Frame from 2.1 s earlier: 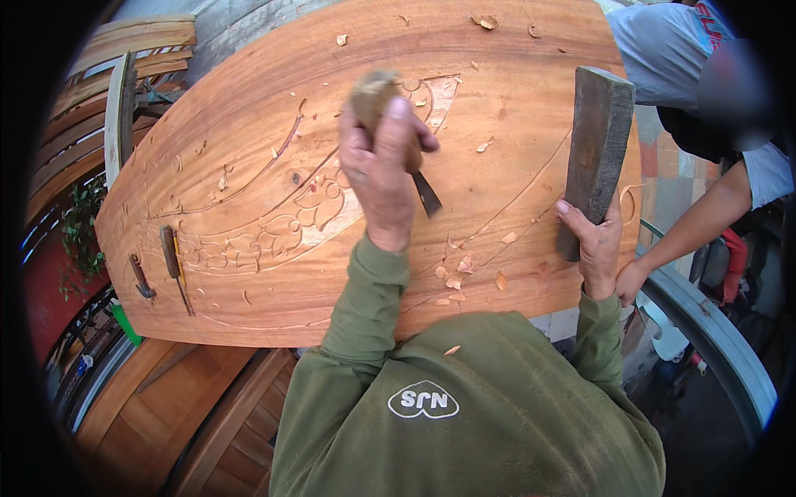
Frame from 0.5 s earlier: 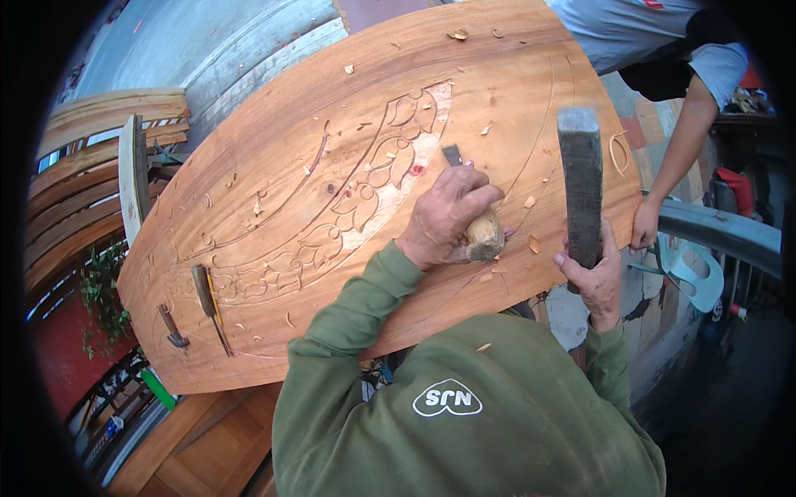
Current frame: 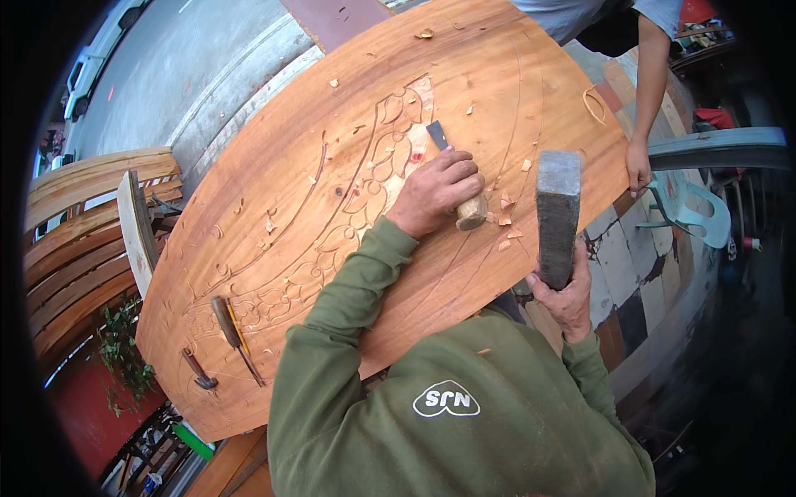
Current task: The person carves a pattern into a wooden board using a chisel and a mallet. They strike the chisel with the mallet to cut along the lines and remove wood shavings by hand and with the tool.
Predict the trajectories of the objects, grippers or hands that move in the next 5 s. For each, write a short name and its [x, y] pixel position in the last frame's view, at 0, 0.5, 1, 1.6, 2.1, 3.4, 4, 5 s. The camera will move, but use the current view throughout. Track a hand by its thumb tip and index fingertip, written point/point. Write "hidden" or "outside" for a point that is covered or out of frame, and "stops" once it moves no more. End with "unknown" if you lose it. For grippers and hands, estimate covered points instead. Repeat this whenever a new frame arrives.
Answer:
flat chisel with a thick wooden handle: [458, 180] [452, 175] [453, 180] [450, 173] [454, 166] [462, 182] [454, 180] [403, 190]
dark wooden block mallet: [558, 220] [487, 239] [480, 261] [479, 269] [492, 272] [557, 296] [485, 267] [525, 252]
left hand: [474, 191]/[478, 182] [466, 192]/[471, 182] [467, 196]/[471, 188] [462, 188]/[468, 180] [473, 178]/[474, 168] [479, 196]/[480, 187] [465, 201]/[471, 193] [430, 154]/[405, 152]
right hand: [530, 278]/[555, 237] [521, 240]/[529, 213] [512, 223]/[509, 210] [509, 223]/[510, 217] [511, 217]/[524, 202] [534, 251]/[568, 216] [514, 231]/[516, 207] [515, 268]/[545, 229]

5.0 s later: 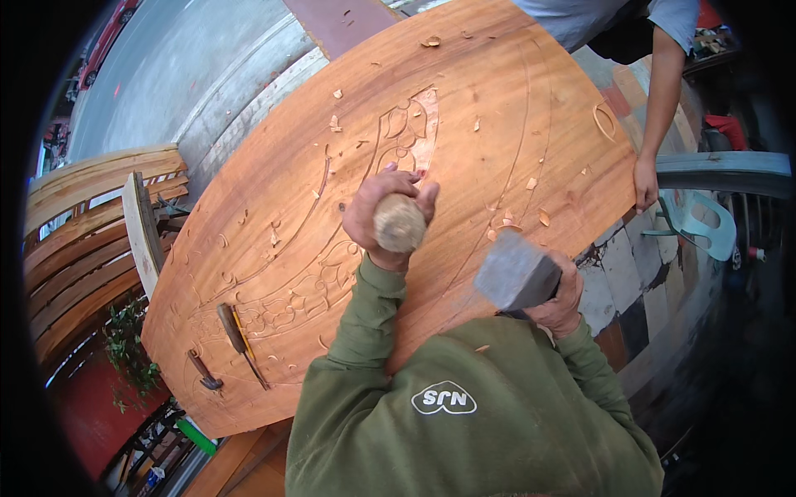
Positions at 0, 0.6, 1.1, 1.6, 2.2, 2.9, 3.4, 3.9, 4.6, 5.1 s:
flat chisel with a thick wooden handle: [400, 217] [357, 120] [353, 115] [362, 111] [369, 111] [368, 105] [365, 108] [368, 116] stops
dark wooden block mallet: [522, 275] [550, 67] outside [349, 40] [273, 93] hidden hidden [308, 82] [293, 91] [283, 99]
left hand: [428, 181]/[403, 178] [301, 107]/[314, 106] [306, 97]/[314, 95] [321, 81]/[329, 88] [332, 80]/[333, 91] [329, 79]/[340, 78] [337, 72]/[336, 79] [346, 76]/[344, 86] [334, 82]/[337, 88] [352, 71]/[350, 80]
right hand: [512, 288]/[544, 254] [540, 125]/[540, 93] outside [304, 6]/outside [342, 25]/[285, 35] [351, 22]/[293, 30] [327, 9]/outside [362, 33]/[307, 45] [358, 29]/[299, 30] [366, 24]/[310, 31]

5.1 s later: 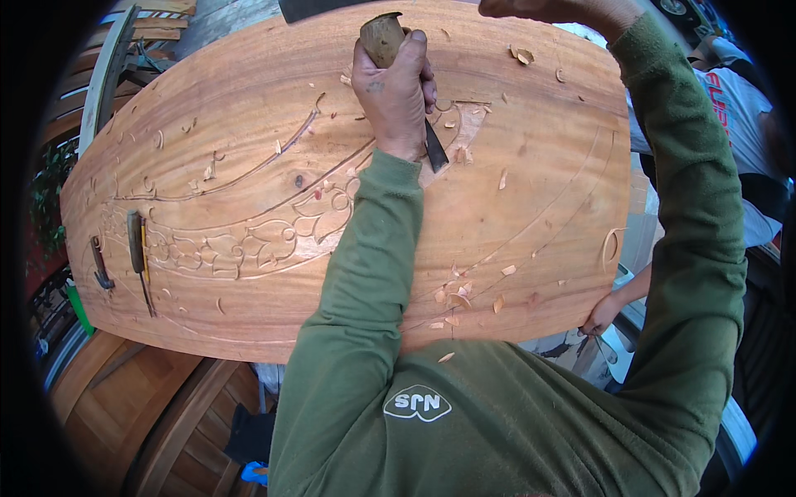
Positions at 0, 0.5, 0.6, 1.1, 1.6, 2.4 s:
flat chisel with a thick wooden handle: [409, 94] [395, 92] [402, 88] [422, 82] [434, 93] [418, 114]
dark wooden block mallet: [326, 5] [376, 3] [379, 3] [391, 6] [402, 8] [534, 247]
left hand: [436, 30]/[424, 36] [395, 30]/[379, 37] [389, 27]/[374, 36] [419, 27]/[399, 33] [420, 25]/[423, 34] [420, 125]/[428, 90]
right hand: outside [496, 13]/outside outside outside [510, 14]/outside [525, 292]/[569, 261]

